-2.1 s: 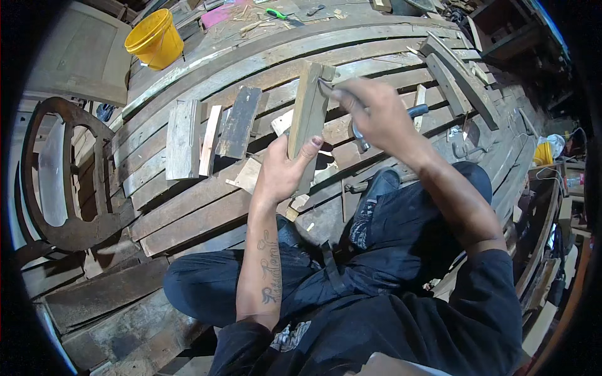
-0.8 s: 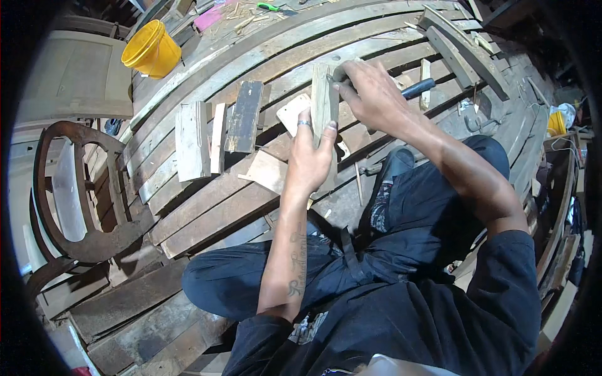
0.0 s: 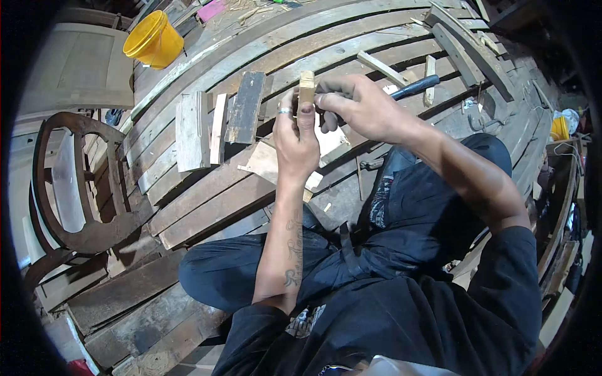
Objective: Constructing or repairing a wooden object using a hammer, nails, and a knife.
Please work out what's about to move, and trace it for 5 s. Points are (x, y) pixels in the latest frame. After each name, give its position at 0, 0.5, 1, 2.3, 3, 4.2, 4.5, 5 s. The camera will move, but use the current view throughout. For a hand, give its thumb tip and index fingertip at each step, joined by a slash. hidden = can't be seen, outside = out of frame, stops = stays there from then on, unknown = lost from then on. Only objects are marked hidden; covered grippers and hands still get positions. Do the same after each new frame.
tan wooden plank: (307, 99) (305, 98) (305, 117) (254, 154) (254, 130) (229, 160) (217, 152) (220, 154)
thin brown board with chipped edges: (265, 164) (265, 164) (265, 164) (265, 164) (265, 164) (265, 164) (265, 164) (289, 167)
pale wide wooden block: (331, 141) (331, 141) (331, 141) (331, 141) (331, 141) (331, 141) (331, 141) (309, 128)
small metal nail: (317, 91) (316, 95) (321, 91) (320, 124) hidden hidden hidden hidden
left hand: (306, 102)/(303, 90) (301, 98)/(317, 107) (299, 92)/(312, 107) (191, 118)/(193, 118) (213, 105)/(223, 98) (205, 132)/(195, 132) (198, 134)/(181, 132) (267, 152)/(253, 156)
right hand: (320, 106)/(316, 108) (318, 100)/(321, 97) (323, 96)/(328, 89) (325, 113)/(323, 111) (369, 104)/(365, 101) (331, 117)/(333, 75) (345, 119)/(344, 81) (313, 149)/(322, 107)

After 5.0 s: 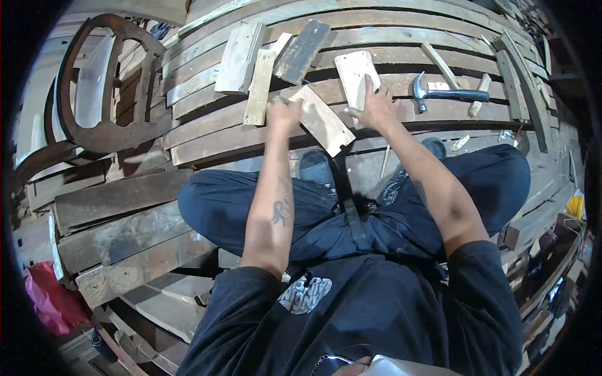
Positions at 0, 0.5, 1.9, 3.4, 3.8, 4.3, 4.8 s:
tan wooden plank: (259, 87) (259, 87) (259, 67) hidden hidden hidden hidden
thin brown board with chipped edges: (322, 119) (316, 118) (284, 81) (233, 122) (220, 125) stops
pale wide wooden block: (358, 83) (346, 77) (296, 107) hidden hidden hidden hidden
narrow pale wood strip: (280, 45) (280, 45) (280, 45) (280, 45) (276, 50) (273, 87) (270, 118)
left hand: (303, 101)/(287, 101) (296, 98)/(281, 94) (284, 81)/(261, 74) (208, 105)/(188, 116) (268, 83)/(254, 64) (267, 100)/(248, 89) (305, 82)/(276, 60)
right hand: (348, 112)/(369, 76) (343, 95)/(365, 66) (328, 78)/(340, 63) (355, 78)/(359, 72) (369, 70)/(373, 64) (391, 51)/(395, 49) (415, 76)/(423, 74)

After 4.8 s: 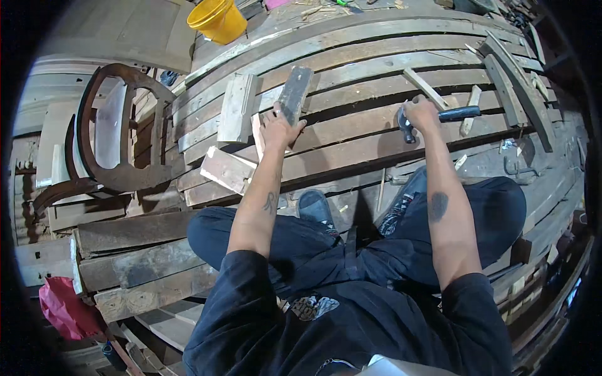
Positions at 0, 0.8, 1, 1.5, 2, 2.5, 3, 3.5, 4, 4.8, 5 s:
claw hammer with blue-black handle: (442, 117) (441, 115) (443, 119) (442, 114) (395, 60) (340, 84) (341, 92) (339, 116) (323, 125) (337, 136) (323, 125)
plank with one dark painted face: (293, 96) (288, 132) (296, 126) (289, 142) (294, 139) (283, 147) (282, 144) (285, 142) (279, 148) (302, 136) (306, 135)
left hand: (303, 124)/(275, 105) (255, 109)/(262, 122) (284, 112)/(261, 108) (271, 103)/(265, 105) (275, 104)/(283, 98) (246, 106)/(260, 106) (250, 105)/(266, 105) (258, 102)/(274, 103) (258, 101)/(275, 103) (291, 81)/(303, 88) (313, 84)/(319, 85)
right hand: (405, 105)/(415, 101) (409, 114)/(419, 117) (414, 125)/(423, 122) (418, 112)/(418, 116) (372, 74)/(380, 78) (325, 125)/(344, 124) (320, 122)/(339, 123) (319, 93)/(328, 97) (317, 51)/(328, 68) (364, 87)/(355, 106) (313, 54)/(326, 86)

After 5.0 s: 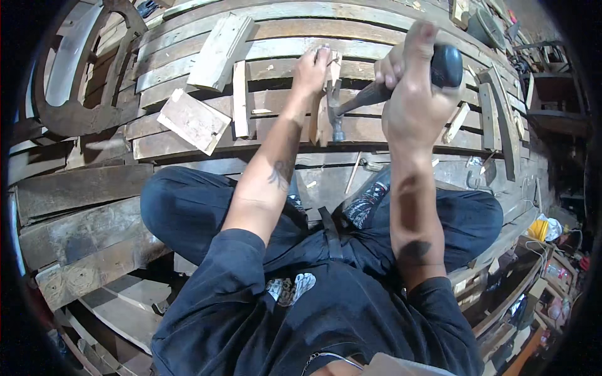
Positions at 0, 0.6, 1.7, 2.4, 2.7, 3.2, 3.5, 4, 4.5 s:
claw hammer with blue-black handle: (373, 94) (371, 69) (415, 101) (437, 124) (433, 101) (426, 100) (405, 86) (419, 87) (398, 84)
plank with one dark painted face: (324, 98) (353, 108) (367, 123) (389, 129) (386, 126) (382, 123) (381, 121) (386, 118) (381, 115)
left hand: (325, 47)/(326, 51) (352, 42)/(364, 58) (382, 64)/(384, 83) (413, 77)/(411, 96) (404, 70)/(404, 93) (390, 62)/(393, 83) (378, 55)/(388, 77) (381, 55)/(393, 79) (368, 53)/(383, 72)
right hand: (422, 24)/(401, 58) outside/(383, 16) (464, 28)/(457, 49) (519, 106)/(497, 114) (492, 56)/(480, 73) (474, 42)/(466, 63) (425, 6)/(437, 25) (453, 20)/(445, 46) (414, 6)/(419, 32)

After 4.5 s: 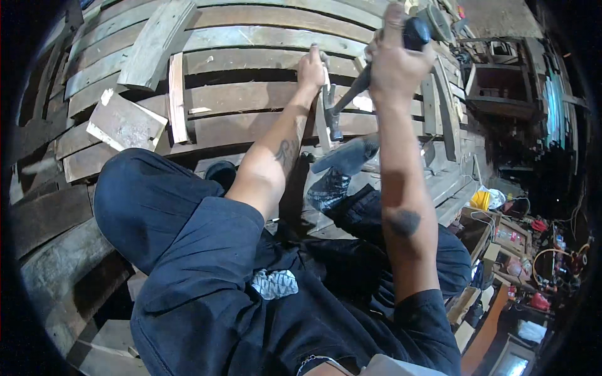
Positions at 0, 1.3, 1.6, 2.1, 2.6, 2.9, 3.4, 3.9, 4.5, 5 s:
claw hammer with blue-black handle: (361, 83) (395, 88) (390, 89) (390, 107) (353, 49) (344, 26) (347, 20) (334, 14) (324, 21) (328, 23)
plank with one dark painted face: (323, 108) (334, 117) (332, 120) (329, 120) (312, 80) (310, 76) (302, 72) (298, 72) (296, 72) (302, 73)
left hand: (313, 44)/(327, 63) (348, 61)/(351, 84) (348, 63)/(348, 82) (347, 64)/(342, 79) (303, 15)/(311, 31) (294, 17)/(301, 30) (295, 9)/(294, 25) (293, 6)/(297, 23) (298, 7)/(300, 24) (300, 4)/(306, 26)
right hand: (395, 5)/(393, 31) (445, 37)/(438, 60) (442, 34)/(435, 48) (468, 72)/(447, 90) outside/(397, 7) outside outside outside outside outside

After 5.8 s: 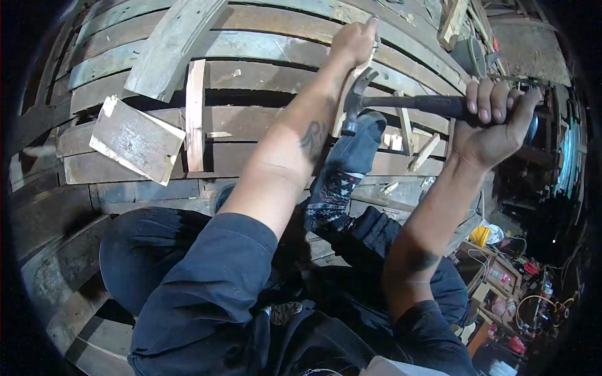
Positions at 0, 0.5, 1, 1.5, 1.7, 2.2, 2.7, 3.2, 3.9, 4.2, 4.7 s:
claw hammer with blue-black handle: (421, 103) (429, 120) (417, 144) (415, 125) (417, 119) (435, 143) (472, 139) (454, 125) (417, 127) (410, 131) (420, 141)
plank with one dark painted face: (350, 92) (332, 85) (319, 79) (321, 86) (318, 87) (319, 111) (284, 100) (277, 92) stops
thick whitish-grey wooden block: (174, 49) (174, 49) (174, 49) (174, 49) (174, 49) (174, 49) (174, 49) (174, 49) (173, 36) (204, 36) (218, 35)
left hand: (374, 20)/(370, 40) (346, 15)/(345, 33) (303, 29)/(305, 26) (320, 45)/(293, 29) (308, 44)/(282, 33) (326, 87)/(295, 62) (249, 67)/(220, 61) (236, 41)/(219, 37) (177, 71)/(134, 60) (192, 58)/(153, 40) (205, 62)/(186, 31)
right hand: (540, 100)/(513, 110) (536, 126)/(504, 130) (493, 128)/(474, 142) (478, 86)/(466, 105) (483, 79)/(470, 92) outside/(454, 8) (519, 80)/(506, 94) (471, 95)/(467, 102) (421, 109)/(419, 102) (403, 119)/(406, 109) (424, 136)/(422, 126)

